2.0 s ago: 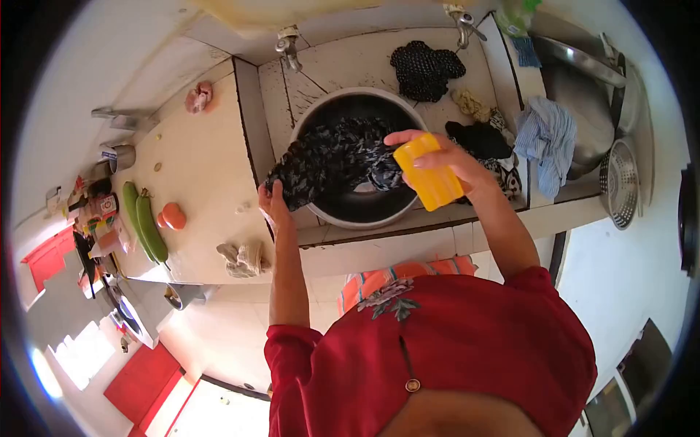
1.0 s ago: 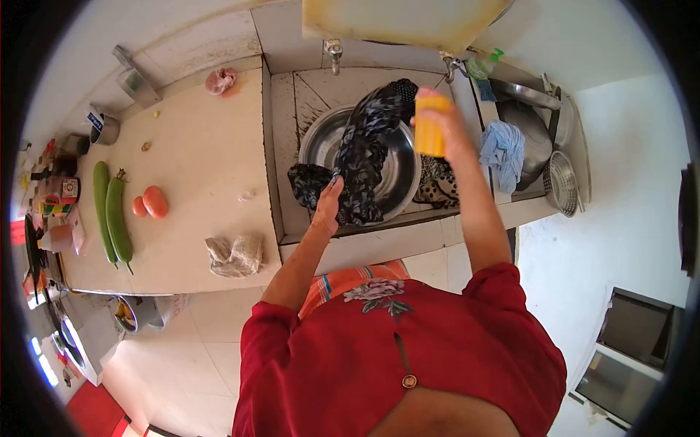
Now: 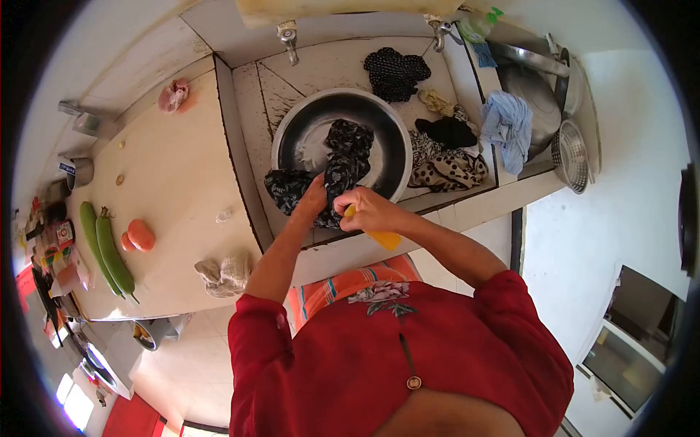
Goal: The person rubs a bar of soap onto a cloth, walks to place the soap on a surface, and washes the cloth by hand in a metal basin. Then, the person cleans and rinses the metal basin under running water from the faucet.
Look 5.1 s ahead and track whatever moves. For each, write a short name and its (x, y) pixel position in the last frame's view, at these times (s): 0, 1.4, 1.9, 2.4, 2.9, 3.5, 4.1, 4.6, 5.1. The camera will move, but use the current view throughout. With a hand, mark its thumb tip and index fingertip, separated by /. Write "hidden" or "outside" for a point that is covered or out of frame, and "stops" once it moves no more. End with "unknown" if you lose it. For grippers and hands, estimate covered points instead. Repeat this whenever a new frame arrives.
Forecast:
yellow bar of soap: (378, 233) (365, 148) (379, 224) (313, 187) (367, 165) (373, 217) (375, 162) (387, 173) (383, 160)
black floral cloth: (334, 175) (343, 188) (329, 169) (334, 178) (332, 184) (330, 175) (340, 188) stops
left hand: (338, 181)/(343, 172) (335, 168)/(352, 154) (328, 159)/(344, 156) (317, 140)/(334, 130) (326, 145)/(346, 134) (323, 166)/(342, 163) (337, 153)/(352, 147) (335, 148)/(356, 146) (335, 160)/(353, 151)
right hand: (346, 226)/(349, 217) (336, 143)/(349, 131) (344, 220)/(343, 210) (299, 190)/(301, 173) (305, 176)/(310, 161) (342, 198)/(348, 198) (317, 178)/(323, 164) (359, 141)/(345, 150) (332, 151)/(337, 144)

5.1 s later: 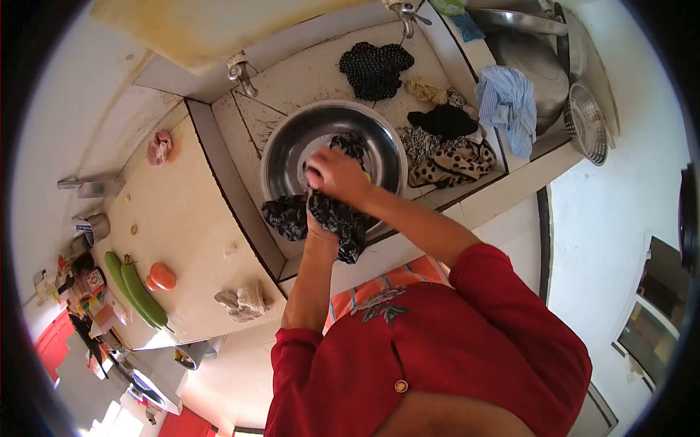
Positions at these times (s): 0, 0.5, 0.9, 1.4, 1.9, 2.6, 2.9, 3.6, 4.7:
yellow bar of soap: (366, 176) (377, 158) (355, 202) (374, 174) (384, 202) (347, 195) (359, 175) (377, 270) (572, 286)
black floral cloth: (331, 211) (338, 195) (330, 185) (321, 205) (308, 203) (330, 202) (339, 198) (371, 268) hidden
left hand: (318, 184)/(336, 170) (313, 197)/(328, 194) (303, 194)/(316, 184) (305, 197)/(313, 184) (312, 198)/(323, 187) (313, 189)/(325, 177) (307, 188)/(321, 175) (324, 218)/(320, 199) (423, 229)/(412, 237)
right hand: (311, 178)/(315, 169) (355, 122)/(353, 126) (308, 237)/(308, 226) (347, 148)/(350, 137) (332, 220)/(328, 206) (301, 213)/(299, 204) (343, 135)/(336, 151) (385, 236)/(366, 241) (583, 279)/(581, 270)

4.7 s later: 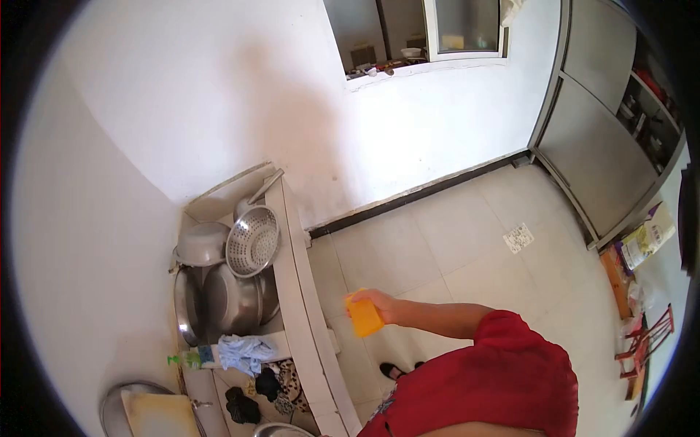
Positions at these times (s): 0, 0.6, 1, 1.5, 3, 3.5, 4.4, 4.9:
yellow bar of soap: (364, 314) (446, 207) (448, 118) (400, 53) hidden hidden hidden hidden
left hand: outside (326, 296)/(330, 304) (351, 260)/(354, 265) (342, 239)/(345, 243) (360, 206)/(366, 204) (362, 203)/(369, 201) (375, 336)/(384, 333) (381, 395)/(387, 390)
right hand: (352, 301)/(347, 299) (445, 190)/(440, 189) (446, 107)/(441, 107) (398, 46)/(396, 43) (393, 52)/(394, 52) (392, 39)/(392, 41) (312, 102)/(313, 106) (287, 295)/(297, 296)

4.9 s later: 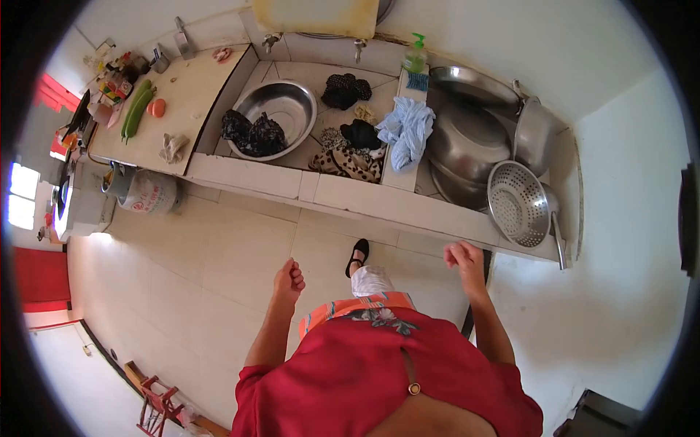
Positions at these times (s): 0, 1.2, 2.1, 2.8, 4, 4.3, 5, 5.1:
black floral cloth: (255, 133) (247, 131) (263, 69) (246, 78) (253, 92) (237, 92) (225, 102) (227, 99)
left hand: (292, 259)/(293, 268) (229, 133)/(228, 142) (257, 88)/(257, 72) (259, 90)/(264, 81) (258, 99)/(260, 91) (246, 78)/(249, 75) (253, 90)/(260, 77) (250, 89)/(256, 75)
right hand: (453, 244)/(446, 253) (266, 136)/(266, 123) (316, 38)/(309, 29) (257, 47)/(254, 45) (282, 56)/(282, 67) (247, 81)/(253, 81) (247, 82)/(257, 82) (264, 77)/(267, 75)

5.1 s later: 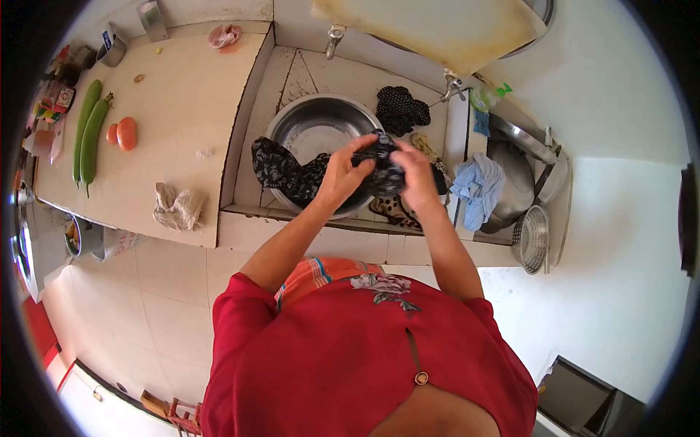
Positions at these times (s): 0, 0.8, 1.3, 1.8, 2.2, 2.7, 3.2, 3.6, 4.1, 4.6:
black floral cloth: (323, 175) (419, 142) (449, 148) (448, 142) (446, 141) (423, 153) (410, 158) (408, 156) (408, 157) (421, 163)
left hand: (365, 165)/(372, 140) (318, 105)/(324, 100) (332, 93)/(342, 93) (322, 123)/(308, 106) (356, 162)/(358, 167) (276, 167)/(285, 164) (286, 172)/(281, 157) (286, 173)/(284, 155) (276, 169)/(276, 157) (409, 158)/(412, 130)
right hand: (395, 155)/(386, 141) (611, 179)/(611, 161) (618, 196)/(621, 185) (577, 114)/(561, 104) (584, 115)/(568, 100) (586, 133)/(577, 124) (580, 136)/(571, 126) (578, 138)/(569, 128) (572, 141)/(561, 132) (513, 116)/(500, 110)

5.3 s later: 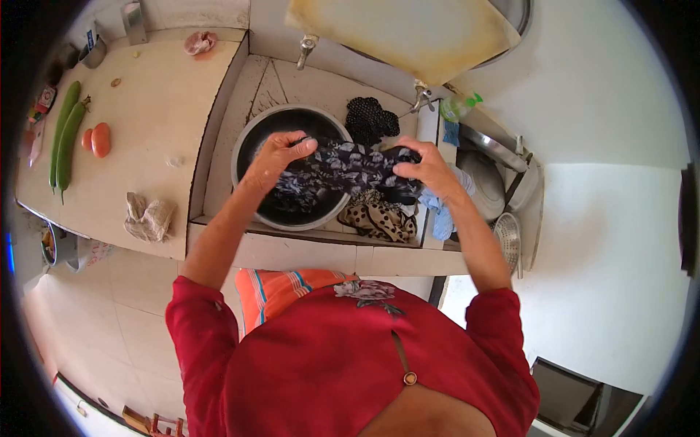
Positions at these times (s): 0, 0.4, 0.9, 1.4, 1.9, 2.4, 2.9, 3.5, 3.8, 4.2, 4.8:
black floral cloth: (341, 172) (296, 155) (295, 158) (307, 154) (295, 151) (302, 159) (339, 158) (327, 159) (323, 157) (314, 167) (326, 145)
left hand: (318, 146)/(319, 150) (309, 138)/(324, 139) (312, 148)/(320, 150) (313, 131)/(324, 140) (295, 141)/(305, 144) (314, 160)/(322, 160) (353, 165)/(340, 157) (311, 165)/(322, 168) (303, 166)/(311, 165) (332, 190)/(324, 197) (288, 179)/(280, 175)
right hand: (397, 169)/(391, 152) (299, 168)/(301, 163) (314, 135)/(319, 136) (333, 111)/(329, 124) (299, 151)/(297, 137) (310, 154)/(311, 146) (361, 162)/(356, 154) (308, 195)/(313, 179) (309, 182)/(313, 174) (325, 153)/(332, 143) (360, 131)/(353, 125)

